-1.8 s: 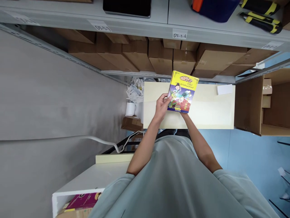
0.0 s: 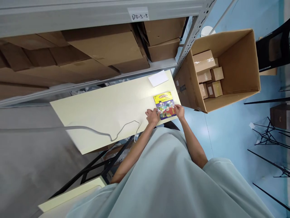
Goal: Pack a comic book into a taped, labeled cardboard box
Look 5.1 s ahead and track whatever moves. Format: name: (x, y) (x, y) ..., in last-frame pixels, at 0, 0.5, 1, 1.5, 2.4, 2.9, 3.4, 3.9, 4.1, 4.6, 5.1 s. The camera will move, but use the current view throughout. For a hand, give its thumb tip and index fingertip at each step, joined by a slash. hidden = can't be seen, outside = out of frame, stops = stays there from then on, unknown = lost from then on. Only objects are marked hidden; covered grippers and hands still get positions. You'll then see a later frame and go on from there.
yellow and purple comic book: (165, 105) (165, 105) (165, 105) (165, 105) (146, 110) (144, 111) (157, 107) (153, 110) stops
clear plastic wrap sheet: (145, 114) (157, 110) (157, 110) (158, 109) (142, 111) (140, 111) (154, 107) (150, 111) (140, 109) (129, 128) (138, 119)
yellow and black utility knife: outside outside outside outside outside outside outside outside outside outside (121, 66)
left hand: (159, 111)/(158, 111) (160, 111)/(158, 111) (159, 112)/(158, 112) (162, 112)/(161, 107) (138, 114)/(140, 116) unknown
right hand: (173, 105)/(173, 106) (178, 104)/(177, 103) (176, 103)/(175, 102) (174, 103)/(174, 104) (153, 106)/(155, 105) (148, 108)/(152, 107) (161, 104)/(164, 104) (156, 90)/(156, 90) (139, 61)/(137, 59) outside (131, 74)/(127, 64)

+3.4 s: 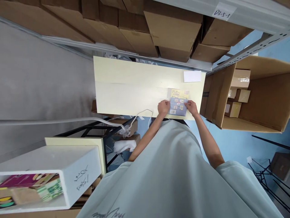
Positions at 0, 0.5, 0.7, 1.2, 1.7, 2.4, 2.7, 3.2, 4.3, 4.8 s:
clear plastic wrap sheet: (177, 101) (177, 102) (176, 97) (172, 107) (172, 105) (174, 100) (175, 99) (177, 99) (177, 103) (177, 103)
yellow and black utility knife: hidden outside outside outside (179, 54) (177, 98) (174, 95) (172, 94) (168, 116) (169, 119)
left hand: (169, 102)/(169, 104) (166, 89)/(167, 88) (172, 61)/(174, 58) (194, 6)/(202, 2) (180, 59)/(180, 63) (165, 95)/(167, 94) (166, 90)/(166, 90) (166, 89)/(165, 90) (167, 90)/(166, 91) (163, 92)/(163, 92)
right hand: (184, 101)/(185, 102) (189, 87)/(188, 87) (195, 56)/(193, 54) outside (183, 65)/(184, 54) (174, 102)/(177, 98) (172, 98)/(175, 93) (171, 98)/(172, 93) (167, 123)/(168, 115) (167, 125)/(171, 118)

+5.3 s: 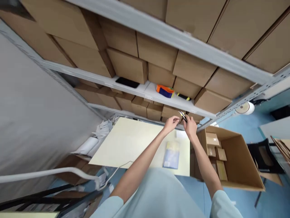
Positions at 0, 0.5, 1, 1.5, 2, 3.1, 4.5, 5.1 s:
yellow and purple comic book: (172, 155) (172, 155) (172, 155) (174, 155) (178, 156) (159, 147) (116, 141) (129, 138)
clear plastic wrap sheet: (172, 154) (172, 154) (172, 154) (173, 155) (177, 156) (159, 147) (118, 141) (129, 138)
yellow and black utility knife: (183, 116) (182, 102) (185, 103) stops
left hand: (178, 121)/(180, 120) (176, 120)/(177, 119) (162, 156)/(163, 154) (168, 161)/(166, 155) (167, 160)/(166, 155) (163, 147)/(160, 149) (106, 140)/(115, 140) (120, 137)/(122, 135)
right hand: (184, 121)/(185, 116) (183, 103)/(181, 102) (183, 147)/(183, 146) (177, 155)/(179, 158) (180, 154)/(180, 155) (163, 147)/(162, 146) (124, 139)/(129, 144) (133, 139)/(137, 137)

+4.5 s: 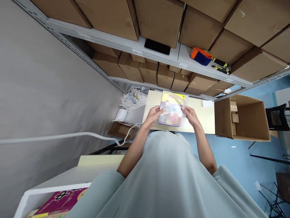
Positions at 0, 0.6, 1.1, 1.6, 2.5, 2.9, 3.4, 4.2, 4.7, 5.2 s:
yellow and purple comic book: (172, 109) (179, 106) (177, 105) (176, 100) (156, 100) stops
clear plastic wrap sheet: (173, 109) (179, 106) (178, 104) (176, 100) (156, 100) stops
left hand: (166, 108)/(166, 108) (172, 106)/(170, 104) (171, 104)/(169, 101) (180, 110)/(180, 103) (150, 103)/(150, 100) (142, 108)/(141, 104) (118, 186)/(109, 183) outside outside outside
right hand: (182, 107)/(181, 111) (186, 107)/(185, 106) (184, 103)/(183, 104) unknown

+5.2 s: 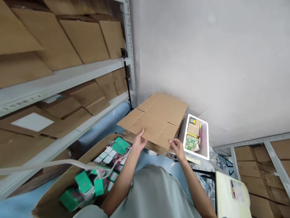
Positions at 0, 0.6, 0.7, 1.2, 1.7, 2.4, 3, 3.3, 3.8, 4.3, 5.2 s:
long brown cardboard box: (155, 118) (197, 111) (212, 120) (245, 196) outside outside outside outside outside outside outside
left hand: (146, 129)/(145, 128) (180, 133)/(181, 129) (195, 140)/(195, 135) (245, 191)/(244, 184) outside outside outside outside outside outside outside
right hand: (170, 140)/(172, 142) (207, 167)/(203, 166) (218, 183)/(212, 182) outside outside outside outside outside outside outside outside

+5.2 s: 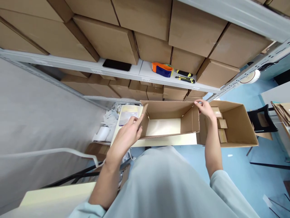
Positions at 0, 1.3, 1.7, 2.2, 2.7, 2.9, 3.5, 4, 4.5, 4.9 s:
long brown cardboard box: (169, 120) (168, 120) (165, 124) (164, 123) (166, 124) (165, 124) (166, 124) (165, 124) (163, 126) (164, 127)
left hand: (140, 126)/(144, 115) (144, 126)/(144, 114) (148, 125)/(149, 122) (141, 111)/(144, 111) (145, 110)/(147, 109) (148, 114)/(147, 109) (156, 123)/(149, 109) (155, 124)/(148, 108) (151, 125)/(149, 108) (150, 125)/(149, 108)
right hand: (193, 102)/(193, 102) (193, 102)/(193, 102) (186, 116)/(189, 104) (184, 125)/(184, 115) (191, 125)/(187, 118) (187, 126)/(187, 119) (185, 122)/(186, 118) (183, 124)/(186, 118) stops

